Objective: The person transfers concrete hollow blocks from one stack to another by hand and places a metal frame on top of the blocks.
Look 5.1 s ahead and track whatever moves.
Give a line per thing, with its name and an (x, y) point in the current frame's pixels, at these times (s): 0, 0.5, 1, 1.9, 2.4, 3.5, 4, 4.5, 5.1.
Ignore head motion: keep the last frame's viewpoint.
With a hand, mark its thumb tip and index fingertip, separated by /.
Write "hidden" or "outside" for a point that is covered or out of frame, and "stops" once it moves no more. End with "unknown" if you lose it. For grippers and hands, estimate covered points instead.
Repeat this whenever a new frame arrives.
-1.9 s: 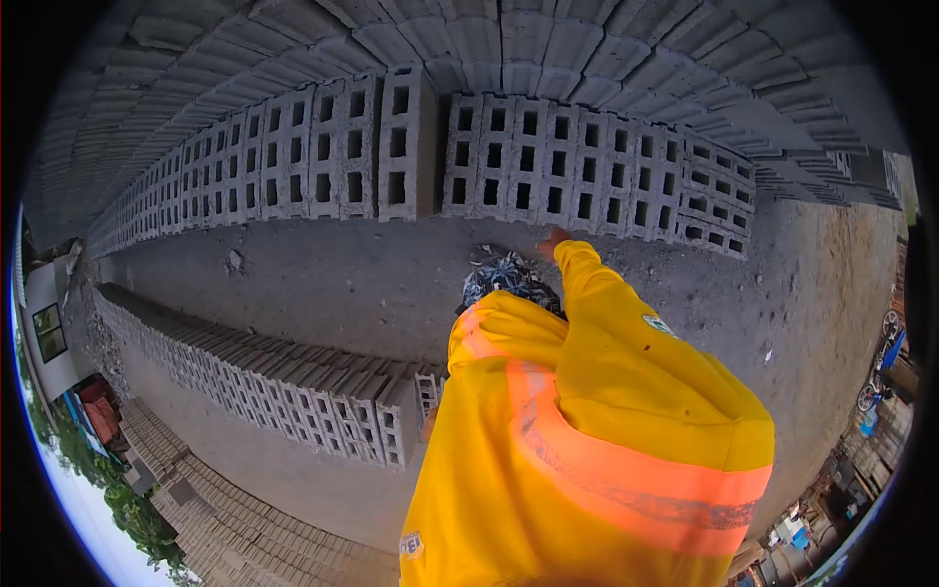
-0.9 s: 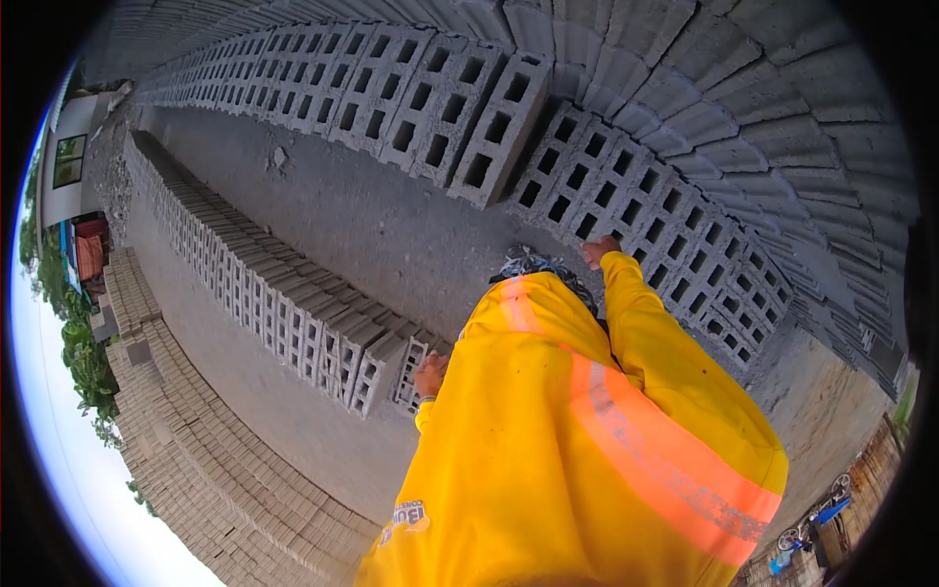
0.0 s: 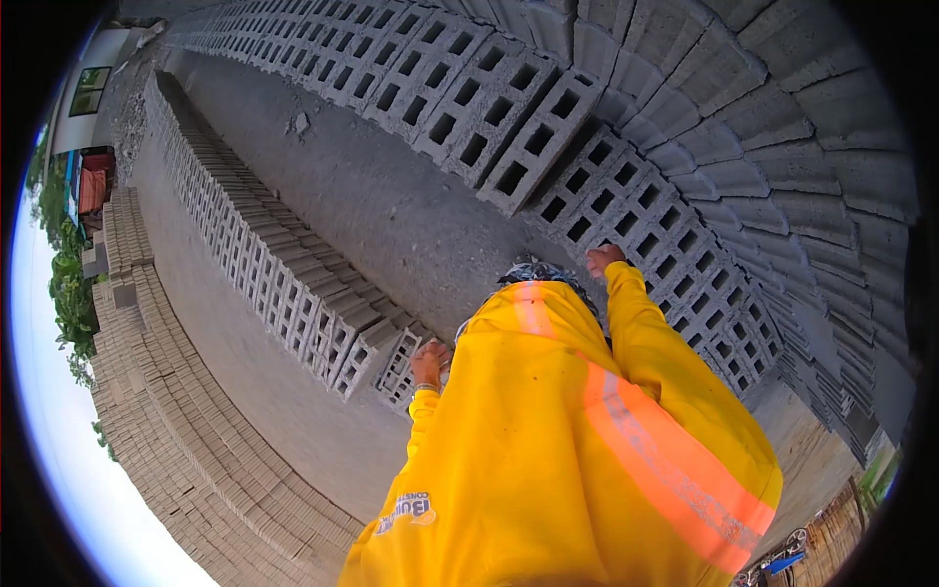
gray concrete hollow block: (354, 368) (354, 368) (354, 368) (354, 368) (354, 368) (354, 368) (354, 368) (355, 370) (356, 346)
left hand: (433, 340)/(440, 341) (426, 347)/(431, 348) (416, 364)/(421, 360) (427, 359)/(434, 359) (432, 365)/(437, 364) (384, 399)/(390, 396) (338, 396)/(339, 404) (344, 388)/(344, 389) (345, 387)/(350, 396)
right hand: (588, 250)/(591, 256) (573, 249)/(579, 253) (566, 240)/(573, 245) (570, 254)/(575, 258) (572, 263)/(577, 264) (442, 301)/(453, 300) (350, 375)/(357, 365) (348, 372)/(366, 363) (362, 341)/(371, 334)

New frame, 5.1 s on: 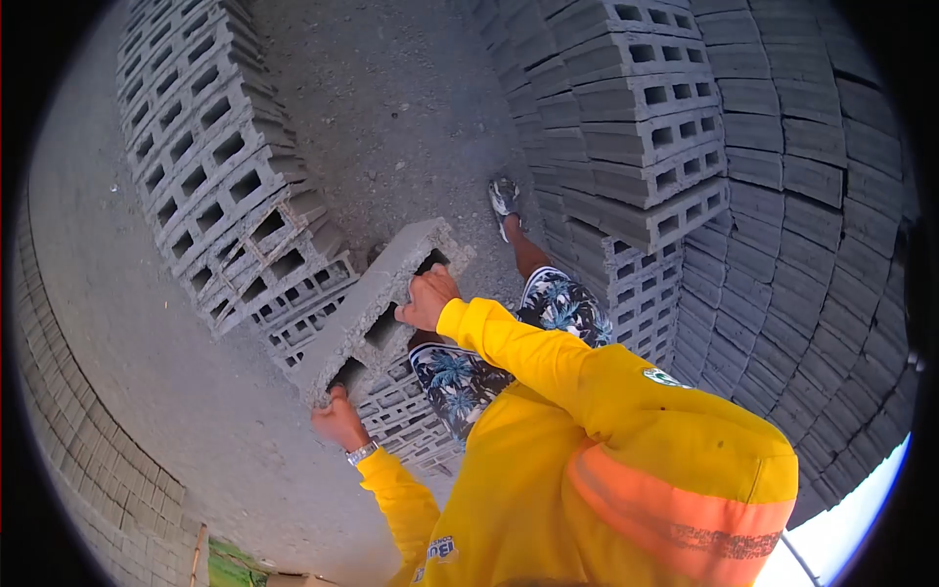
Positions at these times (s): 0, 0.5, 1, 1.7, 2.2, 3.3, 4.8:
gray concrete hollow block: (384, 316) (715, 199) (748, 185) (744, 182) (744, 180) (732, 183) (683, 177)
ladder-shaped metal frame: (244, 264) (244, 264) (244, 264) (244, 264) (244, 264) (244, 264) (300, 358)
left hand: (336, 385)/(334, 397) (658, 242)/(643, 247) (740, 204)/(730, 227) (727, 209)/(699, 193) (731, 200)/(719, 227) (732, 209)/(697, 205) (287, 386)/(281, 390)
right hand: (402, 311)/(418, 302) (739, 204)/(744, 204) (756, 191)/(760, 186) (758, 186)/(763, 185) (756, 183)/(762, 185) (754, 183)/(761, 181) (430, 235)/(439, 235)

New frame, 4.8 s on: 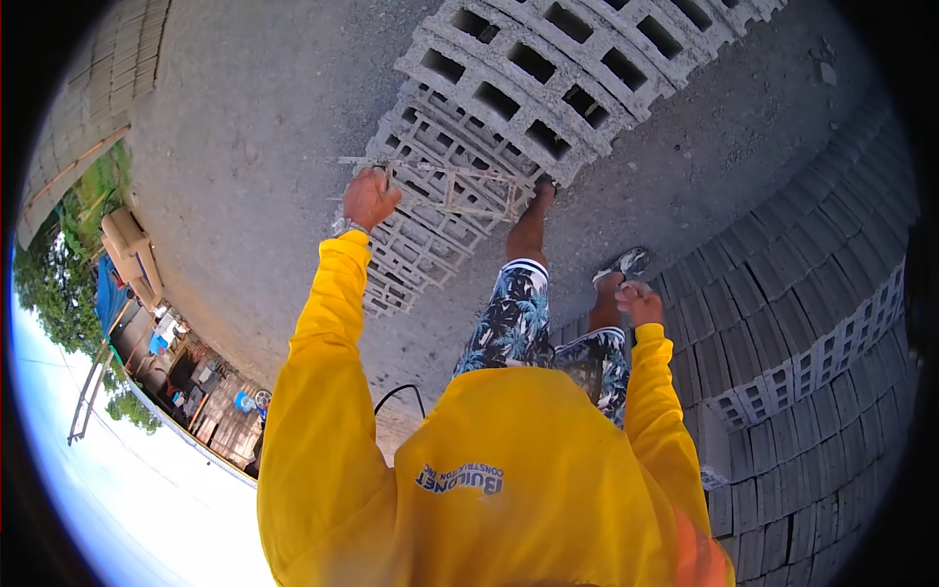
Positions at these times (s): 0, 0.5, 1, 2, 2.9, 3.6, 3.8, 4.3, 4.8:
ladder-shaped metal frame: (437, 189) (519, 220) (600, 253) (729, 190) (504, 10) (394, 23) (409, 5) (391, 2) (621, 79)
left hand: (395, 189)/(383, 181) (478, 215)/(461, 207) (590, 178)/(570, 162) (582, 166)/(559, 158) (566, 162)/(562, 166) (566, 157)/(559, 161) (567, 146)/(559, 155) (569, 147)/(563, 154) (564, 170)/(553, 170)
right hand: (626, 284)/(623, 284) (528, 266)/(543, 218) (618, 299)/(624, 300) (698, 199)/(669, 192) (474, 68)/(477, 84) (326, 75)/(344, 81) (399, 50)/(416, 58) (382, 45)/(404, 55) (502, 96)/(483, 113)

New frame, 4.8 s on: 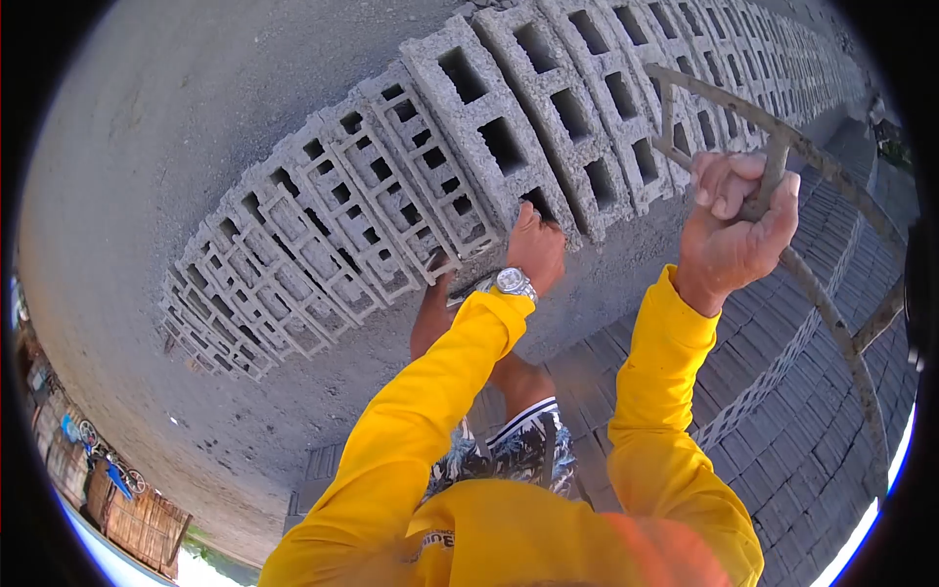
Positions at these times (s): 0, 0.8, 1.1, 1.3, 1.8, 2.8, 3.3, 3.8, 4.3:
ladder-shaped metal frame: (807, 213) (625, 315) (617, 298) (602, 270) (609, 297) (630, 315) (660, 296) (665, 272) (673, 276)
gray concrete hollow block: (496, 144) (535, 169) (527, 166) (528, 174) (510, 163) (502, 145) stops
gray concrete hollow block: (569, 114) (569, 114) (569, 114) (569, 114) (569, 114) (570, 118) (553, 108) (550, 113) (550, 142)
left hand: (558, 245)/(543, 242) (570, 256)/(552, 250) (568, 253)/(557, 239) (570, 260)/(560, 242) (554, 255)/(544, 241) (616, 236)/(609, 202) (601, 223)/(583, 204) (594, 221)/(587, 209) (604, 236)/(596, 204)
right hand: (799, 191)/(739, 179) (617, 295)/(605, 291) (607, 273)/(596, 270) (584, 261)/(571, 259) (593, 277)/(582, 274) (613, 311)/(600, 311) (648, 286)/(637, 285) (650, 260)/(641, 259) (661, 260)/(650, 258)

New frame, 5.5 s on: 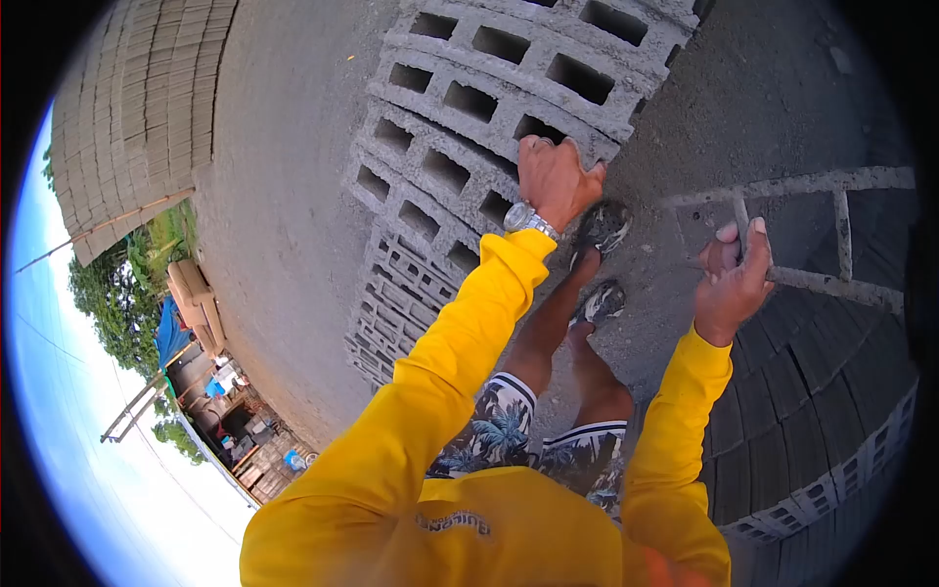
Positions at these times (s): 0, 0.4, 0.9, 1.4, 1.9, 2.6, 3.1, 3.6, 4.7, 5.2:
ladder-shaped metal frame: (807, 235) (811, 174) (289, 11) (199, 35) outside (777, 229) (682, 136) (693, 156) hidden (792, 186)
gray concrete hollow block: (469, 100) (469, 102) (464, 102) (460, 102) (461, 102) (465, 112) (487, 123) (478, 123) (464, 115) (464, 115)
gray concrete hollow block: (500, 44) (500, 44) (500, 44) (500, 44) (500, 44) (500, 44) (500, 44) (500, 44) (495, 56) (485, 60)
left hand: (603, 168)/(568, 164) (601, 168)/(570, 162) (588, 166)/(574, 165) (580, 164)/(568, 172) (580, 167)/(570, 176) (581, 175)/(549, 172) (601, 184)/(578, 181) (585, 179)/(571, 170) (627, 129)/(595, 119) (626, 129)/(584, 124)
right hand: (761, 233)/(726, 240) (747, 169)/(704, 187) (281, 6)/(315, 33) (172, 28)/(218, 41) outside/(287, 8) (732, 222)/(707, 226) (661, 166)/(640, 178) (665, 176)/(644, 186) (807, 43)/(773, 63) (749, 176)/(726, 178)

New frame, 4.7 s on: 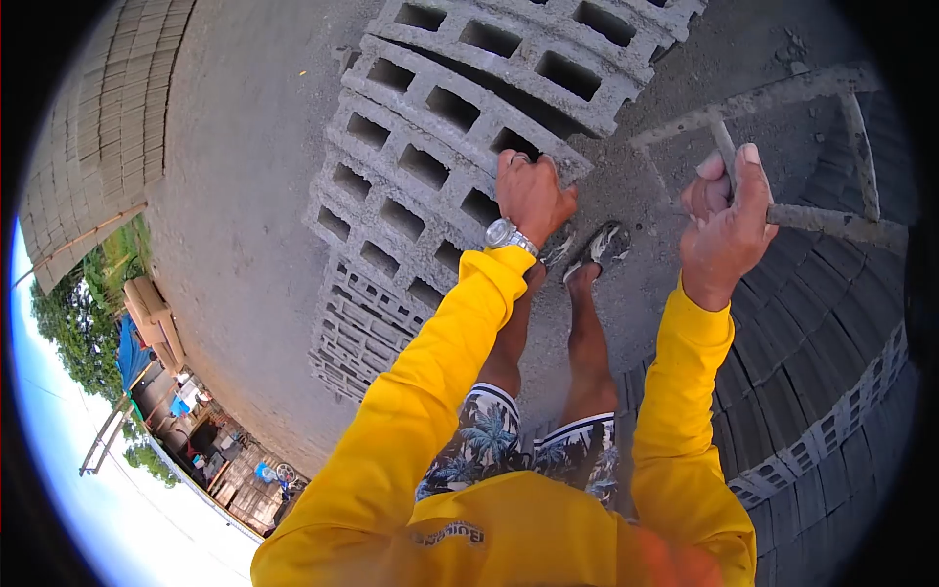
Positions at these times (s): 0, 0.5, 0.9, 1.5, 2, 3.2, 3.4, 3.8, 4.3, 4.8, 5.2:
ladder-shaped metal frame: (800, 158) (728, 222) (729, 211) (758, 239) (854, 214) outside outside outside hidden (775, 176) (771, 172)
gray concrete hollow block: (452, 107) (442, 109) (454, 126) (456, 104) stops
gray concrete hollow block: (490, 38) (490, 38) (490, 38) (490, 38) (488, 39) (485, 40) (480, 39) (487, 39) (480, 44) (488, 51) (505, 61)
left hand: (572, 185)/(543, 175) (571, 184)/(533, 179) (570, 181)/(543, 185) (611, 164)/(569, 142) (628, 110)/(590, 100) (608, 95)/(599, 99) (601, 86)/(593, 92) (605, 92)/(600, 95) (610, 116)/(588, 108) (619, 125)/(580, 117) (626, 120)/(600, 117)
right hand: (756, 156)/(714, 171) (686, 215)/(663, 219) (686, 188)/(663, 191) (725, 244)/(707, 251) (812, 209)/(785, 220) outside outside outside unknown

